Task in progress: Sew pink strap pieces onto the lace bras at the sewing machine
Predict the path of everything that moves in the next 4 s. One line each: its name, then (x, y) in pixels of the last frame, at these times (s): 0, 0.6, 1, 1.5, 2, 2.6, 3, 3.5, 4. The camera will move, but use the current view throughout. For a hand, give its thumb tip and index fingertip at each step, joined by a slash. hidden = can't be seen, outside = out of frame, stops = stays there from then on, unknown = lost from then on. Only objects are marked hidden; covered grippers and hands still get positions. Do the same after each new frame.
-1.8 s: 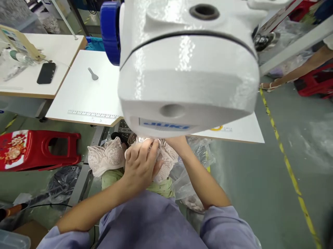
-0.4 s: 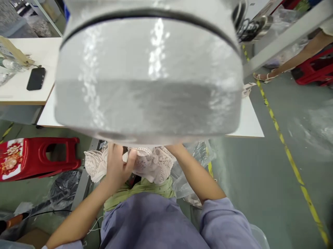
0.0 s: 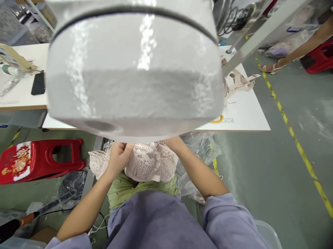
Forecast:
pale pink lace bra: (150, 162) (151, 158) (151, 162) (176, 190) (154, 169) (149, 187) (148, 188) (150, 181) (148, 191)
left hand: (132, 142)/(123, 154) (137, 142)/(128, 151) (142, 143)/(140, 145) (160, 189)/(155, 190) (118, 157)/(118, 153) (147, 181)/(149, 172) (145, 178)/(145, 181) (141, 177)/(147, 174) (138, 179)/(142, 179)

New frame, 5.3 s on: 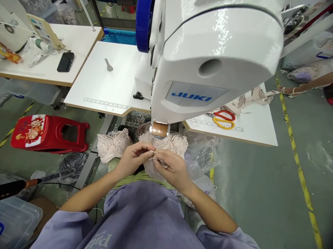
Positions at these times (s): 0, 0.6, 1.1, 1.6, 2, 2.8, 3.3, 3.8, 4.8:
pale pink lace bra: (153, 167) (152, 167) (155, 165) (162, 165) (161, 165) (164, 152) (162, 150) (159, 151) (170, 145)
left hand: (153, 153)/(154, 152) (151, 151)/(151, 154) (152, 148)/(152, 151) (158, 154)/(158, 154) (159, 154)/(160, 154) (153, 137)/(156, 135) (147, 137)/(156, 133) (140, 134)/(156, 133) (151, 136)/(157, 133)
right hand: (156, 159)/(151, 160) (155, 159)/(150, 159) (161, 152)/(157, 151) (164, 150)/(161, 155) (163, 155)/(159, 157) (164, 131)/(170, 139) (163, 132)/(162, 128) (165, 136)/(166, 126) (170, 126)/(167, 126)

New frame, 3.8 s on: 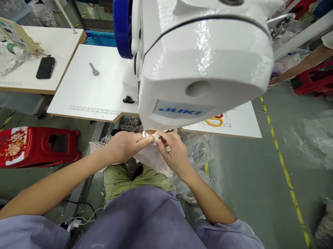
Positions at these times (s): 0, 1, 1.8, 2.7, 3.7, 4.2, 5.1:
pale pink lace bra: (154, 158) (164, 151) (164, 150) (157, 162) (136, 174) (141, 175) (147, 175)
red and yellow scissors: (214, 121) (214, 121) (214, 121) (214, 121) (214, 121) (214, 121) (206, 130)
left hand: (133, 142)/(150, 139) (144, 144)/(150, 140) (141, 144)/(149, 137) (148, 149)/(146, 153) (130, 152)/(132, 159) (135, 154)/(137, 160) (136, 151)/(139, 158)
right hand: (158, 142)/(158, 132) (163, 131)/(160, 131) (163, 130)/(159, 132) (161, 152)/(160, 155) (135, 162)/(133, 161) (139, 157)/(135, 155) (211, 134)/(213, 129)

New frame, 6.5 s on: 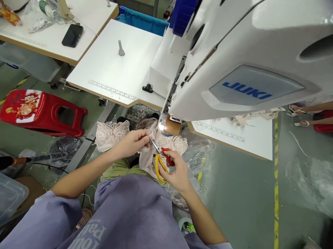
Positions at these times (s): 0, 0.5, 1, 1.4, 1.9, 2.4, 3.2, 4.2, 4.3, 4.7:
pale pink lace bra: (150, 159) (149, 158) (154, 158) (160, 160) (179, 155) (182, 143) (182, 142) (183, 142) (183, 142) (180, 142)
red and yellow scissors: (162, 158) (161, 159) (214, 139) (227, 131) stops
left hand: (152, 137)/(150, 145) (149, 135)/(146, 144) (145, 133)/(148, 132) (157, 140)/(154, 144) (172, 137)/(169, 140) (168, 129)/(169, 125) (165, 128)/(165, 124) (169, 129)/(168, 127) (169, 129)/(168, 127) (166, 127)/(166, 126)
right hand: (160, 166)/(162, 153) (160, 161)/(161, 152) (209, 141)/(214, 138) (164, 162)/(164, 148) (182, 130)/(184, 134) (181, 116)/(180, 113) (182, 110)/(181, 110) (188, 111)/(185, 113) stops

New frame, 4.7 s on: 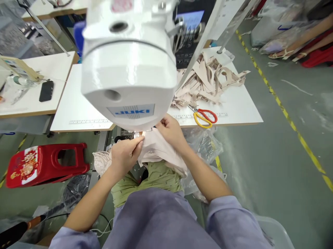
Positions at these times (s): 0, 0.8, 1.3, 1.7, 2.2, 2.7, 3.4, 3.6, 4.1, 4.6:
pale pink lace bra: (159, 150) (153, 179) (151, 183) (153, 182) (141, 182) (160, 192) (153, 193) (157, 187) (145, 196) (147, 190)
pink strap piece: hidden hidden hidden hidden hidden hidden (185, 134) (160, 160) (167, 151) (159, 159)
left hand: (141, 142)/(143, 139) (145, 169)/(144, 171) (145, 176)/(144, 174) (146, 174)/(144, 175) unknown
right hand: (154, 121)/(155, 123) (156, 187)/(149, 189) (156, 189)/(147, 191) (161, 180)/(154, 180) (182, 186)/(188, 184) (173, 128)/(170, 127) (175, 137)/(172, 138) (154, 164)/(154, 168) (185, 127)/(178, 133) (163, 151)/(161, 153)

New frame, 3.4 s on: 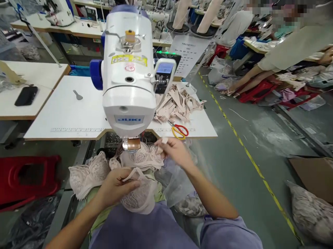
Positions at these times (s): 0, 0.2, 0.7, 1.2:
pale pink lace bra: (138, 192) (143, 188) (131, 199) (133, 193)
pink strap piece: (164, 141) (146, 164) (151, 157) (144, 164)
left hand: (140, 180)/(138, 184) (144, 178)/(142, 166) (136, 181)/(127, 188) (137, 174)/(128, 183)
right hand: (157, 143)/(155, 145) (140, 167)/(140, 171) (165, 137)/(160, 142) (148, 156)/(146, 159)

